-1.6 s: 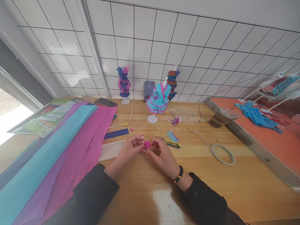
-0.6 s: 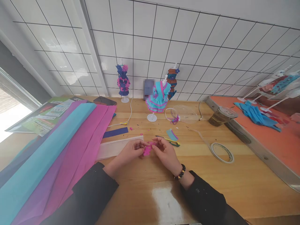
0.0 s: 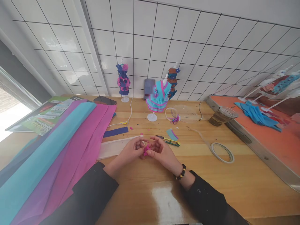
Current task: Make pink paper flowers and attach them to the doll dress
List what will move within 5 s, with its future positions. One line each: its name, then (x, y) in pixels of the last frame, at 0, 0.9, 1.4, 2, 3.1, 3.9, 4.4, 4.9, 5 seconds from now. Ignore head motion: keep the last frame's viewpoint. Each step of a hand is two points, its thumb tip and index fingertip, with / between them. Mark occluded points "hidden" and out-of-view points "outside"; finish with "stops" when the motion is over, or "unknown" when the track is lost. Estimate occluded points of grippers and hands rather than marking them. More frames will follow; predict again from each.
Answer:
pink paper flower stack: (147, 149) (145, 149) (148, 149) (148, 150) (147, 148) (150, 152) stops
left hand: (147, 149)/(149, 142) (145, 148)/(147, 141) (148, 149)/(148, 145) (146, 149)/(146, 150) (148, 149)/(149, 147) (150, 154)/(150, 150) (151, 156)/(158, 149) (150, 154)/(154, 147) (150, 154)/(154, 147)
right hand: (148, 151)/(150, 139) (149, 152)/(145, 152) (152, 143)/(151, 146) (147, 156)/(148, 142) (150, 150)/(150, 152) (153, 146)/(154, 143) (153, 145)/(154, 142) (151, 149)/(152, 142) (150, 150)/(151, 142)

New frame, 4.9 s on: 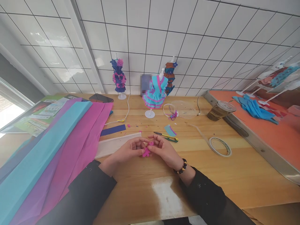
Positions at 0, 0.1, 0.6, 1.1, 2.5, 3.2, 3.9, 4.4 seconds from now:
pink paper flower stack: (147, 151) (147, 151) (147, 152) (146, 148) (144, 143) (144, 143) (144, 146) (143, 147)
yellow and black thread snips: (167, 137) (167, 137) (167, 137) (163, 136) (152, 145) (152, 145) (153, 147) (153, 149)
left hand: (147, 151)/(151, 144) (148, 151)/(152, 144) (149, 151)/(150, 145) (147, 149)/(149, 146) (144, 144)/(144, 133) (144, 145)/(145, 134) (145, 146)/(146, 135) (146, 151)/(149, 141)
right hand: (149, 146)/(149, 139) (148, 147)/(149, 139) (148, 145)/(149, 139) (162, 139)/(160, 135) (152, 147)/(146, 144) (152, 147)/(146, 145) (152, 149)/(146, 149) (151, 151)/(146, 153)

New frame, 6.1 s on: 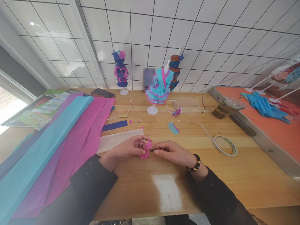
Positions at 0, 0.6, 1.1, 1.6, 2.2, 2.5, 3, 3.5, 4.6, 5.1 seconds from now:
pink paper flower stack: (145, 154) (146, 156) (146, 155) (150, 159) (147, 165) (142, 150) (140, 147) stops
single pink paper flower: (149, 145) (148, 146) (149, 145) (145, 143) (145, 142) (150, 136) (152, 139) (145, 143) stops
yellow and black thread snips: (156, 150) (156, 150) (155, 150) (168, 132) (171, 137) stops
left hand: (147, 154)/(151, 143) (147, 155)/(151, 145) (147, 155)/(151, 145) (151, 160)/(153, 135) (146, 166)/(149, 165) (142, 149)/(144, 149) (136, 141)/(140, 137) (132, 139)/(138, 135) (147, 144)/(145, 148) (146, 140)/(145, 147)
right hand: (155, 153)/(149, 153) (154, 152)/(150, 155) (154, 151)/(150, 154) (165, 135)/(164, 133) (148, 144)/(146, 144) (152, 138)/(148, 139) (151, 140)/(149, 143) (148, 144)/(145, 145) (153, 141)/(147, 137) (149, 142)/(147, 135)

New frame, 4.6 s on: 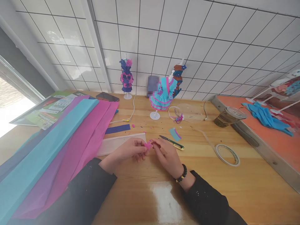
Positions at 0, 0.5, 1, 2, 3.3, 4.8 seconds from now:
single pink paper flower: (149, 145) (149, 146) (147, 144) (136, 138) stops
left hand: (149, 149)/(147, 153) (149, 145)/(148, 152) (149, 143)/(146, 148) (130, 130)/(130, 125) (142, 138)/(143, 130) (168, 163)/(163, 151)
right hand: (156, 146)/(150, 141) (152, 147)/(150, 139) (151, 146)/(149, 139) (176, 131)/(175, 125) (186, 154)/(186, 156) (176, 138)/(174, 137)

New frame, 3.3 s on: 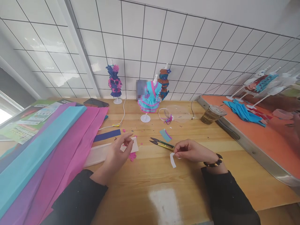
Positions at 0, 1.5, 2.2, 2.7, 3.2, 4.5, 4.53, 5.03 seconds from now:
yellow and black thread snips: (163, 144) (163, 144) (163, 144) (163, 144) (159, 143) (166, 141) (164, 144) (160, 153)
white tape roll: (213, 150) (213, 150) (213, 150) (213, 150) (213, 150) (171, 145) (171, 145) (174, 143)
left hand: (132, 142)/(132, 135) (158, 165)/(154, 153) (157, 161)/(154, 153) (157, 162)/(154, 156) (156, 162)/(153, 153) (152, 160)/(149, 149) (151, 159)/(148, 148) (148, 159)/(151, 149)
right hand: (175, 155)/(176, 157) (165, 139)/(164, 139) (157, 153)/(156, 157) (157, 152)/(150, 153) (160, 144)/(159, 143) (169, 136)/(165, 139) (166, 139)/(163, 143) (160, 153)/(161, 159)

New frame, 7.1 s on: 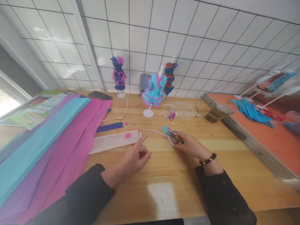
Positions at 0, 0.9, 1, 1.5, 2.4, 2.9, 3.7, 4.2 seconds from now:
yellow and black thread snips: (175, 137) (154, 157) (156, 166) stops
white tape roll: (175, 139) (188, 138) stops
small piece of white tape: (140, 135) (145, 142) (145, 143) (148, 148) stops
left hand: (149, 154)/(148, 134) (123, 128)/(125, 123) (131, 133)/(136, 131) (144, 148)/(152, 147) (147, 147)/(152, 146) (150, 150)/(154, 148) (151, 150)/(154, 150) (150, 148)/(153, 146)
right hand: (176, 145)/(177, 144) (153, 159)/(155, 158) (153, 152)/(154, 156) (153, 149)/(151, 144) (155, 148)/(152, 148) (155, 147)/(149, 145) (153, 146)/(149, 147) (155, 147)/(149, 144)

